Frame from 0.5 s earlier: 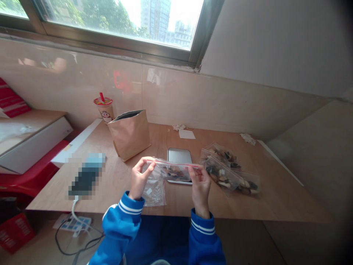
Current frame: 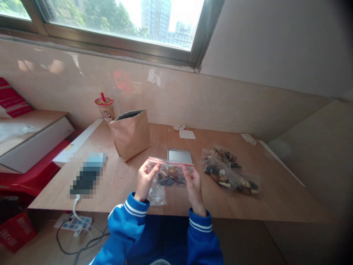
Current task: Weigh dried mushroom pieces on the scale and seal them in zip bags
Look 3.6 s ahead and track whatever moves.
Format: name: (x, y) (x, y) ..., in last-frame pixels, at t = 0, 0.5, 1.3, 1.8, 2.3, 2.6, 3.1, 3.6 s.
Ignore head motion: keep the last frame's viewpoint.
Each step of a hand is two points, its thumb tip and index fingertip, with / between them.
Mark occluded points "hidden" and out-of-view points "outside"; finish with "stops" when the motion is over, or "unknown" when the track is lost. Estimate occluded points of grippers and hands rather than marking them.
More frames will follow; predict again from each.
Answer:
clear zip bag of dried mushrooms: (170, 174) (172, 173) (171, 176) (171, 176) (170, 177) (169, 177) (169, 177) (185, 175)
left hand: (160, 164)/(160, 162) (159, 166)/(160, 163) (164, 169)/(165, 167) (166, 168)/(165, 171) (170, 171)/(171, 172) (167, 169)/(168, 170) (153, 160)/(165, 166) (150, 158)/(156, 156)
right hand: (183, 167)/(180, 165) (184, 168)/(181, 167) (177, 172)/(175, 170) (176, 170)/(173, 170) (172, 172)/(170, 174) (171, 170)/(168, 172) (184, 173)/(172, 171) (206, 166)/(197, 170)

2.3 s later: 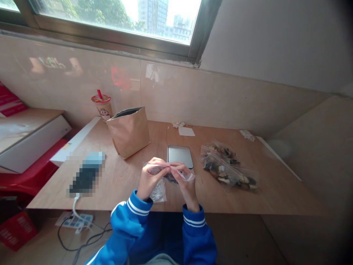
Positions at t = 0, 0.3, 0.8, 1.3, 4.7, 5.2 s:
clear zip bag of dried mushrooms: (170, 174) (170, 175) (169, 175) (185, 172) (219, 174) (219, 174)
brown kraft pouch with red label: (130, 132) (130, 132) (130, 132) (130, 132) (156, 156) (155, 157)
left hand: (170, 169)/(171, 169) (167, 166)/(168, 168) (153, 158)/(165, 164) (150, 156)/(156, 154) (136, 152)/(136, 143) (139, 154)/(137, 144)
right hand: (173, 170)/(170, 172) (172, 168)/(168, 170) (184, 171)/(172, 169) (206, 163)/(197, 167) unknown

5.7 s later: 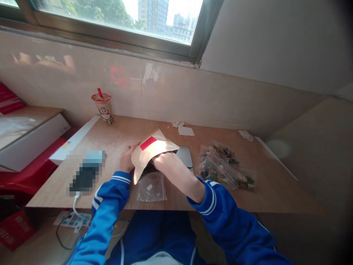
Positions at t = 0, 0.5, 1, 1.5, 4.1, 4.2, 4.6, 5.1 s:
brown kraft pouch with red label: (151, 152) (150, 151) (146, 136) (147, 137) (150, 148) (149, 146) stops
small handful of dried mushroom pieces: hidden (170, 146) (185, 155) (179, 154) stops
handful of dried mushroom pieces: hidden hidden hidden hidden hidden hidden (162, 136) (170, 128)
left hand: (139, 154)/(138, 142) (141, 154)/(138, 144) (136, 149)/(133, 146) (136, 150)/(133, 147) (137, 151)/(137, 143) (137, 152)/(138, 144) (137, 155)/(139, 147) (142, 154)/(141, 153)

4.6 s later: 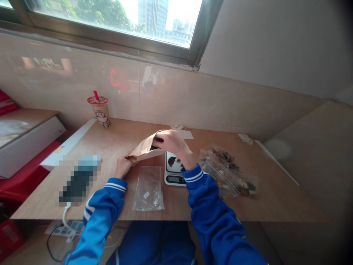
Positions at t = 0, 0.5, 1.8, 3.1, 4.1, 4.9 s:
brown kraft pouch with red label: (145, 149) (146, 148) (150, 146) stops
handful of dried mushroom pieces: (159, 141) (167, 133) (179, 153) stops
left hand: (133, 160)/(136, 152) (138, 159)/(138, 158) (140, 158)/(137, 158) stops
right hand: (153, 140)/(156, 144) (162, 124)/(168, 134) (181, 144)/(180, 147) (194, 140)/(185, 144) (173, 144)/(170, 146) (173, 143)/(172, 142)

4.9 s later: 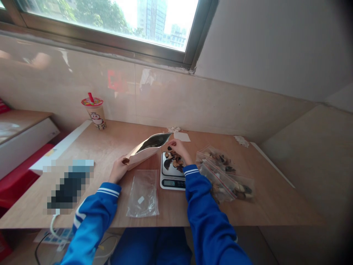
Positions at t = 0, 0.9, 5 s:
brown kraft pouch with red label: (147, 149) (146, 150) (132, 152)
left hand: (130, 164)/(131, 163) (132, 163)/(132, 160) (118, 157)/(117, 148)
right hand: (170, 146)/(169, 145) (175, 169)/(172, 171) (149, 157)/(142, 158)

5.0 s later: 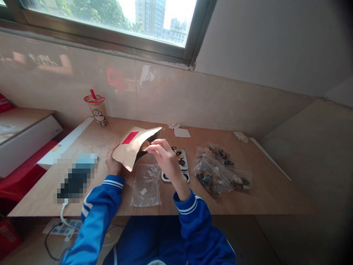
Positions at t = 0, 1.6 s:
thin dried mushroom slice: (146, 146) (190, 159)
right hand: (152, 150)/(145, 151) (193, 161)/(192, 161)

